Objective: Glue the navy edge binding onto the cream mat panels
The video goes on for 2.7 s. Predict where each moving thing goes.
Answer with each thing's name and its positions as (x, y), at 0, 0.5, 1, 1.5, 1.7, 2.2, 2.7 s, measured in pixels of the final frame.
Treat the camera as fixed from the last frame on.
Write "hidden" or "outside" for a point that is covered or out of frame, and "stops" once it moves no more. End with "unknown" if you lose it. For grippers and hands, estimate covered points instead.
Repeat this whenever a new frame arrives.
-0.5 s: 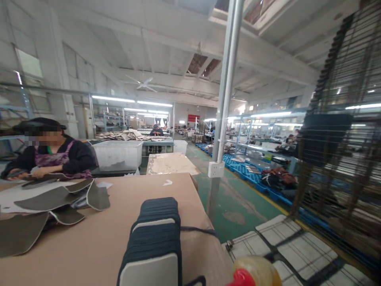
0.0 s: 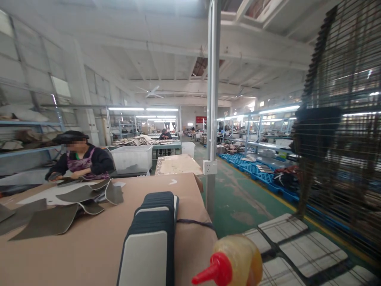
glue squeeze bottle with red nozzle: hidden (234, 252) (202, 240) (182, 241) (182, 246) (200, 251) (207, 262)

